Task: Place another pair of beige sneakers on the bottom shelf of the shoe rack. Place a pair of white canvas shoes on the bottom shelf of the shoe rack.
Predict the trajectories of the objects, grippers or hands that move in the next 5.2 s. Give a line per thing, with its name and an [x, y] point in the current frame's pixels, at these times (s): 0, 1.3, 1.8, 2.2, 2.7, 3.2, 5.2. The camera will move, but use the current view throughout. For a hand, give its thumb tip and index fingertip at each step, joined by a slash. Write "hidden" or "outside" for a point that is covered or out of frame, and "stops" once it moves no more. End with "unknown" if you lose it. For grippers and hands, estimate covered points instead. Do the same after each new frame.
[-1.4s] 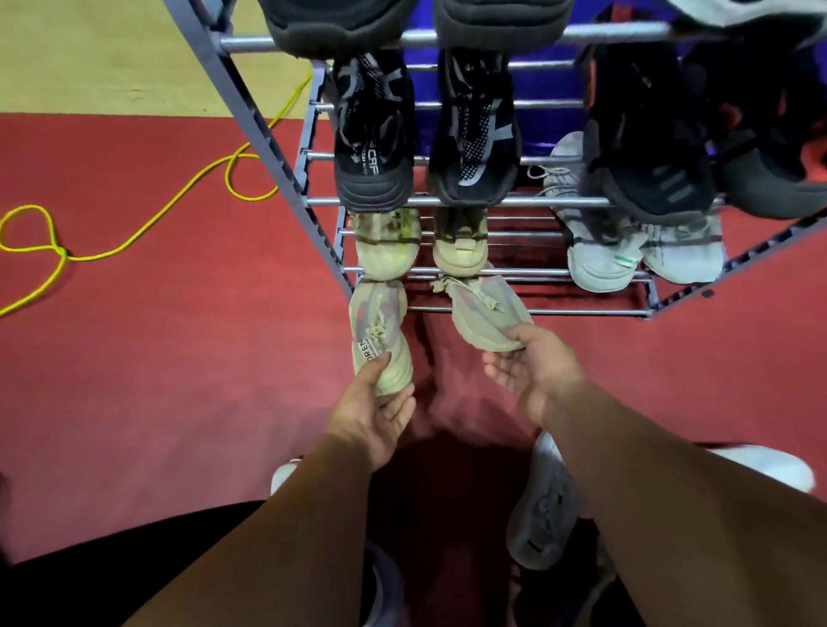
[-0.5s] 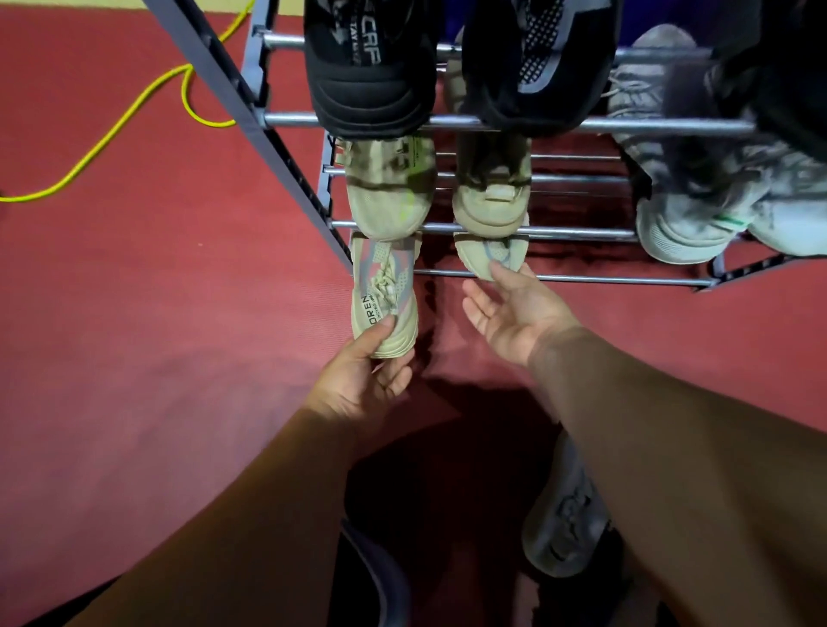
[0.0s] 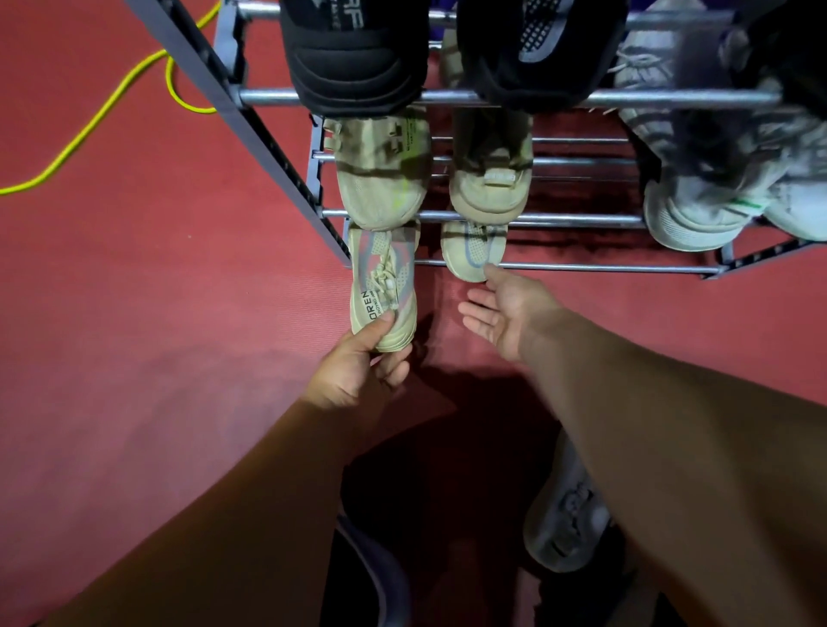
beige sneaker with black lettering: [384, 282] [395, 243] stops
beige sneaker with pastel stripes: [473, 243] [475, 244] [471, 241] [480, 218] stops
left hand: [397, 315]/[399, 320] [401, 268]/[411, 269] [399, 268]/[413, 271] [403, 277]/[409, 289] [557, 341]/[547, 353] unknown
right hand: [480, 268]/[474, 280] [481, 278]/[468, 275] [476, 273]/[465, 270] [478, 293]/[474, 298] [739, 373]/[757, 392] unknown

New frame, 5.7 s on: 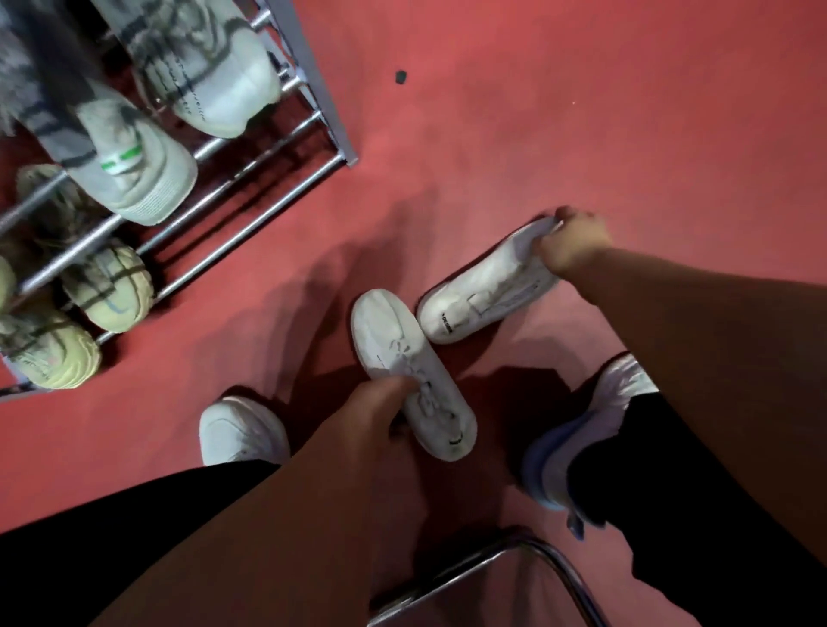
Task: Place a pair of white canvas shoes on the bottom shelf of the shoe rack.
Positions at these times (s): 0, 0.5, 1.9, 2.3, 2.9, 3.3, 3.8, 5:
white canvas shoe: [374, 397] [389, 365] [47, 520] [147, 374] [165, 290] [184, 268] [185, 257] [173, 222]
white canvas shoe: [494, 281] [499, 315] [128, 516] [227, 325] [302, 225] [297, 187] [273, 177] [275, 175]
right hand: [546, 237]/[547, 232] [570, 272]/[569, 281] [196, 411]/[223, 411] [251, 262]/[276, 273] [390, 244]/[389, 234] [352, 230]/[335, 194] [305, 205]/[307, 210] [306, 208]/[299, 212]

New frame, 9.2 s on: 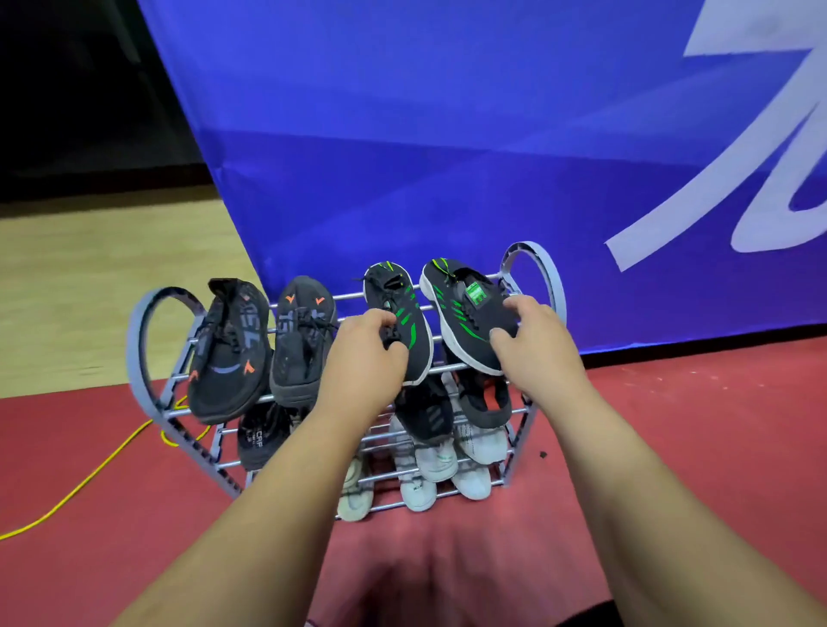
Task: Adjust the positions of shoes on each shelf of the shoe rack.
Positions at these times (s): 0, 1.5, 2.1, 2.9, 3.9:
black sneaker with green stripes and tongue label: [470, 313] [489, 280] [468, 310] [462, 306] [471, 307]
black sneaker with green stripes: [398, 317] [398, 325] [397, 349] [397, 349] [397, 318]
left hand: [394, 344]/[397, 319] [389, 282]/[392, 289] [388, 290]/[392, 295] [490, 338]/[448, 332] [415, 339]/[403, 319]
right hand: [502, 331]/[506, 303] [547, 296]/[544, 300] [562, 278]/[536, 296] [494, 321]/[475, 286] [460, 363]/[496, 299]

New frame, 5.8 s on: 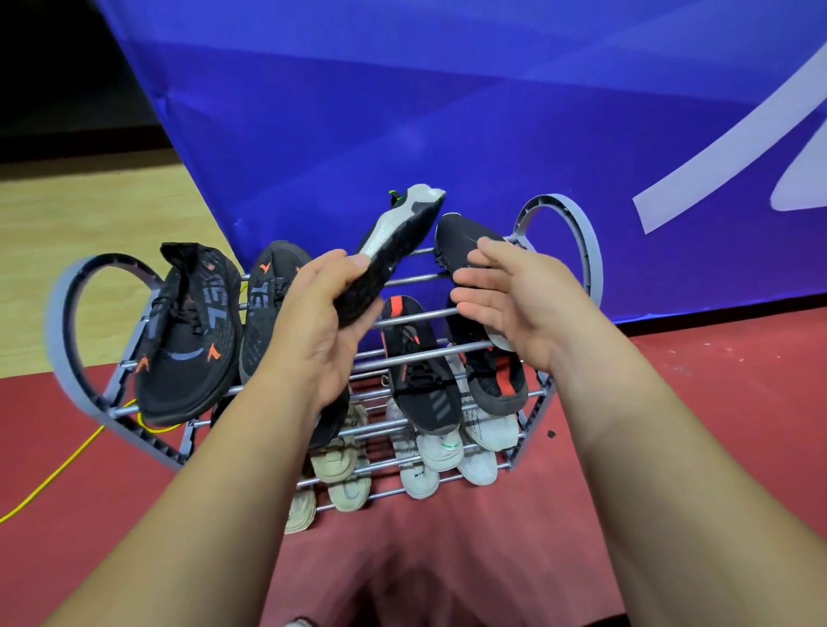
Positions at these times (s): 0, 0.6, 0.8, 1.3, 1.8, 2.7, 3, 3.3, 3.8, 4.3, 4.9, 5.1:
black sneaker with green stripes and tongue label: [468, 252] [468, 252] [468, 252] [468, 252] [474, 260] [485, 272] [490, 273] [494, 274] stops
black sneaker with green stripes: [392, 252] [406, 276] [411, 278] [411, 256] [418, 259] [392, 283] [398, 284] [416, 282] [428, 281] stops
left hand: [366, 264]/[357, 262] [347, 300]/[377, 291] [338, 304]/[367, 290] [300, 242]/[316, 252] [358, 268]/[353, 263] [459, 341]/[397, 281] [452, 344]/[408, 306] [466, 347]/[428, 307] [474, 347]/[438, 309] [472, 348]/[440, 311] stops
right hand: [477, 243]/[468, 262] [552, 214]/[505, 262] [559, 217]/[493, 269] [540, 221]/[488, 277] [476, 260]/[469, 262] [503, 282]/[521, 257] [493, 335]/[528, 283] [497, 334]/[533, 280] [486, 339]/[527, 274] [484, 336]/[526, 278] [474, 340]/[521, 291] [474, 341]/[516, 295]

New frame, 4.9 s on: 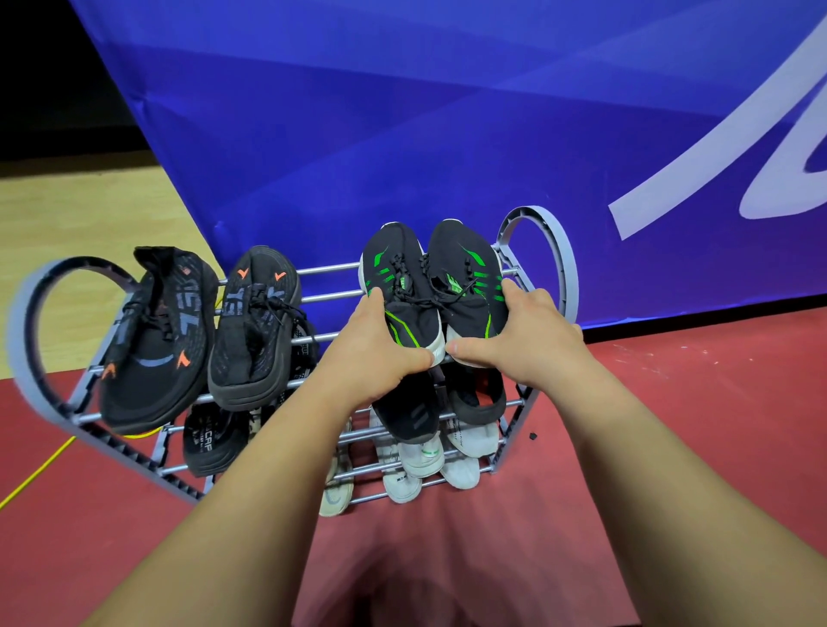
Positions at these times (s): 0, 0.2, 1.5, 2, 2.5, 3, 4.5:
black sneaker with green stripes: [401, 288] [401, 288] [396, 301] stops
black sneaker with orange marks: [159, 340] [159, 340] [159, 340] [160, 326] [172, 322] [166, 251] [158, 305]
left hand: [437, 356]/[411, 319] [439, 354]/[411, 319] [404, 342]/[374, 285] [152, 400]/[97, 357] [150, 379]/[132, 385] [50, 338]/[54, 323] [89, 334]/[112, 312]
right hand: [446, 344]/[495, 296] [446, 346]/[490, 300] [439, 285]/[451, 255] [253, 343]/[283, 319] [248, 317]/[244, 323] [293, 280]/[287, 301] [121, 326]/[131, 302]

